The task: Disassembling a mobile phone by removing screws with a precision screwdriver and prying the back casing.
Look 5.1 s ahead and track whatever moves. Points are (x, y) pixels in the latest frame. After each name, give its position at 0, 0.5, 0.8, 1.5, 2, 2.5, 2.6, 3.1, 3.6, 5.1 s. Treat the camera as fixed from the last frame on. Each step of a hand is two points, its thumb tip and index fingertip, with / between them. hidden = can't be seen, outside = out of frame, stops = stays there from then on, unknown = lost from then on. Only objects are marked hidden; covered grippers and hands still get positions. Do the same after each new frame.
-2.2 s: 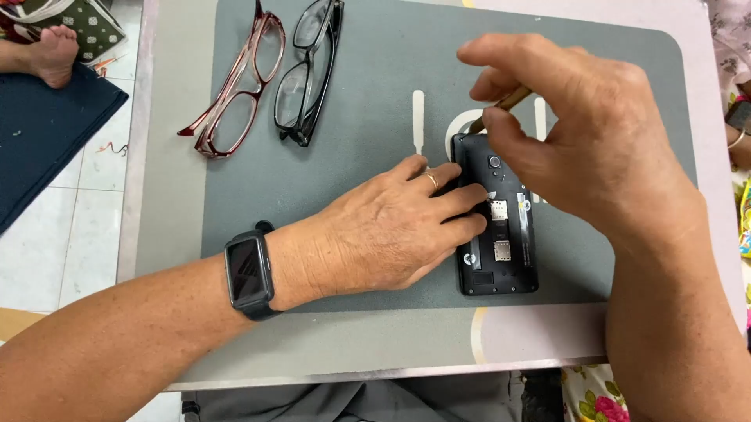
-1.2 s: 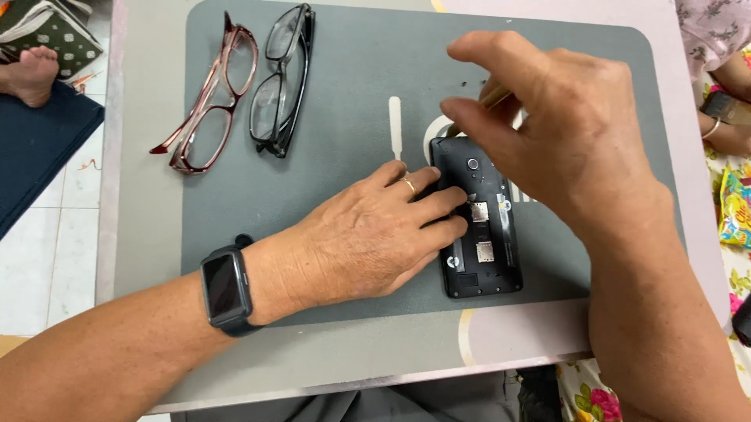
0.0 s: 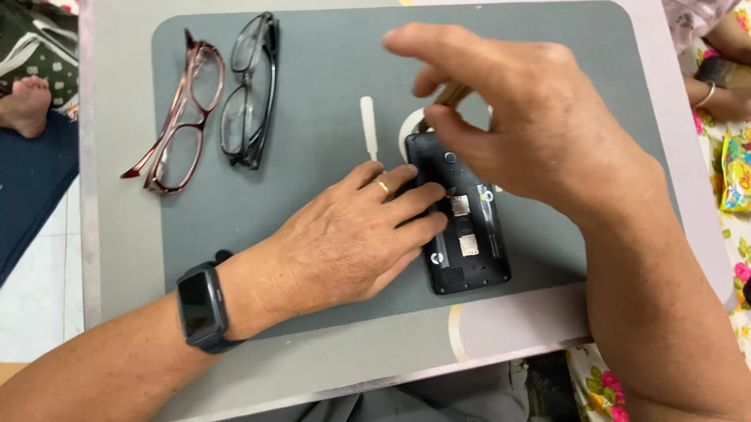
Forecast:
right hand: (451, 97)/(397, 46) (430, 93)/(400, 37) (440, 97)/(394, 48) (435, 102)/(387, 61) (443, 110)/(405, 54) (437, 97)/(412, 50) (436, 90)/(413, 54) (449, 111)/(403, 71) (428, 95)/(411, 60) (429, 94)/(419, 55)

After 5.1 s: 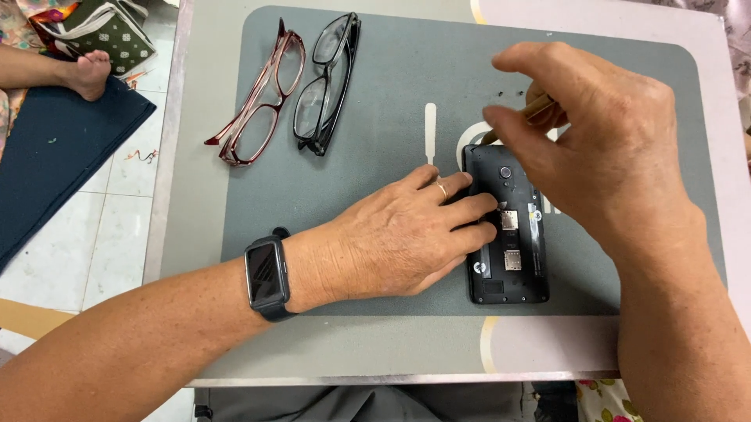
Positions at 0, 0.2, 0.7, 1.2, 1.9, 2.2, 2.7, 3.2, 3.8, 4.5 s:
brass precision screwdriver: (533, 109) (529, 112) (531, 105) (590, 56) (552, 55) (556, 52) (626, 45) (620, 88) (624, 157) (607, 158)
tiny dark screw: hidden hidden hidden (492, 101) (489, 74) (486, 77) (482, 80) stops
left hand: (468, 246)/(485, 228) (468, 244)/(484, 228) (465, 247)/(484, 230) (471, 231)/(495, 198) (477, 91)/(470, 74) (472, 80)/(451, 98) (468, 84)/(452, 87) (561, 329)/(571, 321) (550, 319)/(549, 313) (556, 313)/(550, 306)
right hand: (500, 108)/(501, 70) (528, 123)/(488, 68) (506, 121)/(504, 47) (554, 60)/(575, 47) (545, 49)/outside (547, 50)/outside (645, 24)/(661, 6) (636, 41)/(650, 25) (606, 111)/(601, 124) (596, 117)/(585, 125)

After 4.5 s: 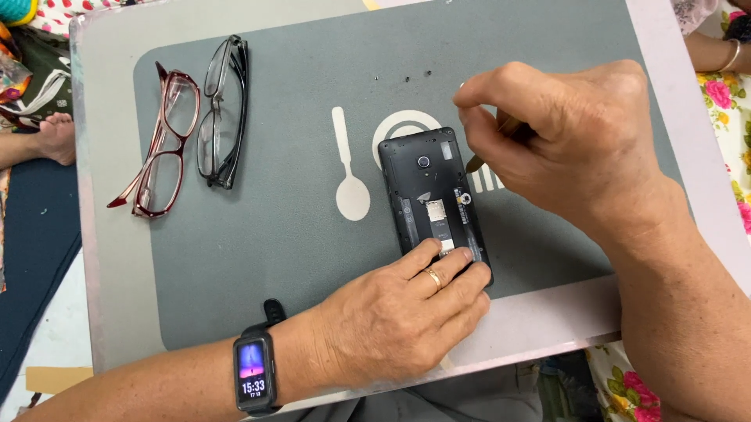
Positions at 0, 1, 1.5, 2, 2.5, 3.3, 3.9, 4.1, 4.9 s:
brass precision screwdriver: (506, 130) (493, 134) (493, 136) (503, 129) (497, 136) (484, 146) (503, 137) stops
left hand: (475, 306)/(477, 296) (466, 288)/(467, 288) (465, 286)/(465, 289) (462, 286)/(463, 288) (463, 285)/(464, 288) (460, 281)/(464, 287) (456, 288)/(465, 286) (455, 287)/(466, 285) (456, 294)/(495, 277)
right hand: (486, 88)/(472, 102) (476, 124)/(439, 108) (496, 142)/(440, 106) (464, 126)/(464, 103) (489, 131)/(459, 110) (485, 147)/(428, 112) (477, 126)/(468, 117) (486, 126)/(468, 120) (466, 137)/(451, 106)

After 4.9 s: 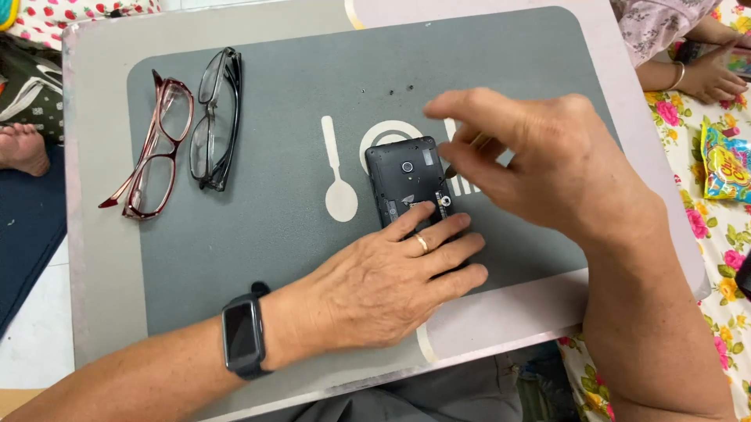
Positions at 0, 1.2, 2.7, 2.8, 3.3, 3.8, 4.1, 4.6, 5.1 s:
brass precision screwdriver: (479, 142) (477, 138) (470, 143) (472, 140) (483, 147) (472, 160) (468, 152) (463, 139) (467, 146)
left hand: (443, 289)/(478, 272) (438, 271)/(423, 240) (392, 219)/(395, 203) (381, 196)/(386, 183) (401, 218)/(383, 153) (393, 228)/(384, 169) (392, 230)/(383, 171) (394, 229)/(381, 175) (446, 318)/(456, 267)
right hand: (450, 143)/(437, 115) (453, 140)/(444, 112) (473, 150)/(428, 124) (469, 147)/(426, 116) (467, 136)/(453, 116) (464, 162)/(434, 133) (465, 160)/(429, 124) (435, 128)/(425, 109) (452, 142)/(427, 122)

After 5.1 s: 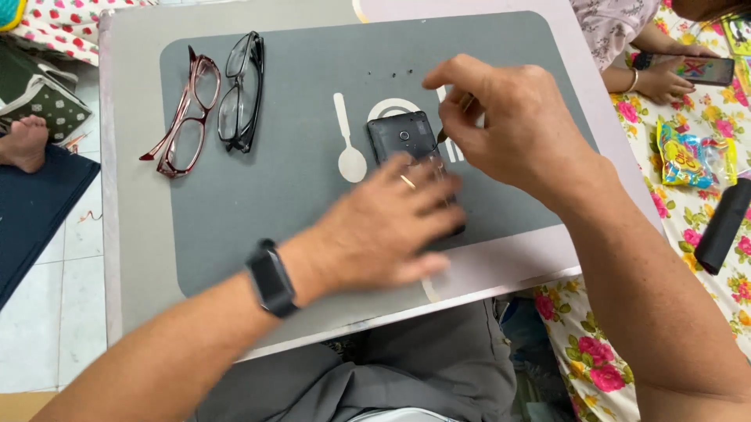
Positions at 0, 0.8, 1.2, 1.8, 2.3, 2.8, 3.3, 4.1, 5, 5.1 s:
left hand: (449, 261)/(457, 215) (455, 307)/(465, 248) (457, 301)/(458, 253) (451, 293)/(456, 253) (451, 291)/(455, 253) (411, 207)/(400, 167) (413, 215)/(395, 175) (393, 205)/(389, 169) stops
right hand: (452, 106)/(432, 88) (462, 108)/(436, 90) (462, 108)/(432, 84) (442, 111)/(433, 89) (461, 120)/(434, 96) (446, 111)/(444, 91) (465, 120)/(439, 93) (459, 97)/(453, 93) (472, 114)/(449, 87) (469, 120)/(443, 92)

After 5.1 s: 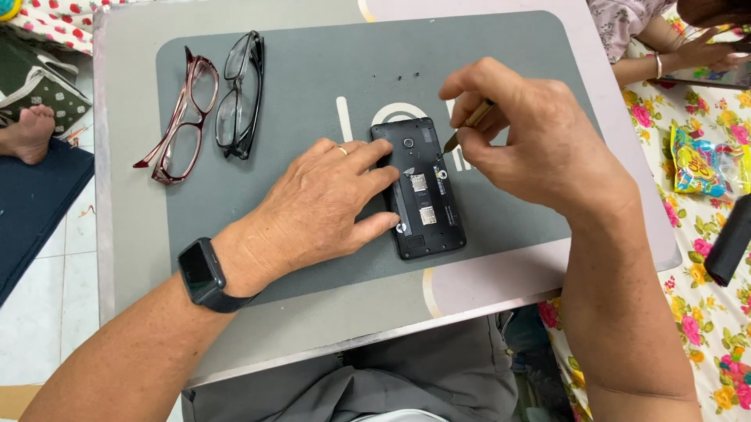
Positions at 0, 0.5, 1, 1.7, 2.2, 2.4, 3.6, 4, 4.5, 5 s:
left hand: (393, 220)/(392, 178) (392, 219)/(394, 177) (393, 221)/(394, 175) (393, 217)/(391, 176) (393, 218)/(391, 176) (393, 218)/(392, 175) (392, 215)/(394, 176) (392, 220)/(392, 178) (412, 249)/(394, 177) (416, 256)/(397, 175)
right hand: (478, 130)/(450, 101) (476, 127)/(466, 64) (452, 120)/(458, 71) (455, 115)/(466, 87) (461, 119)/(467, 71) (452, 112)/(462, 78) (459, 107)/(448, 86) (459, 111)/(461, 91) (468, 126)/(445, 90) (451, 113)/(454, 82)

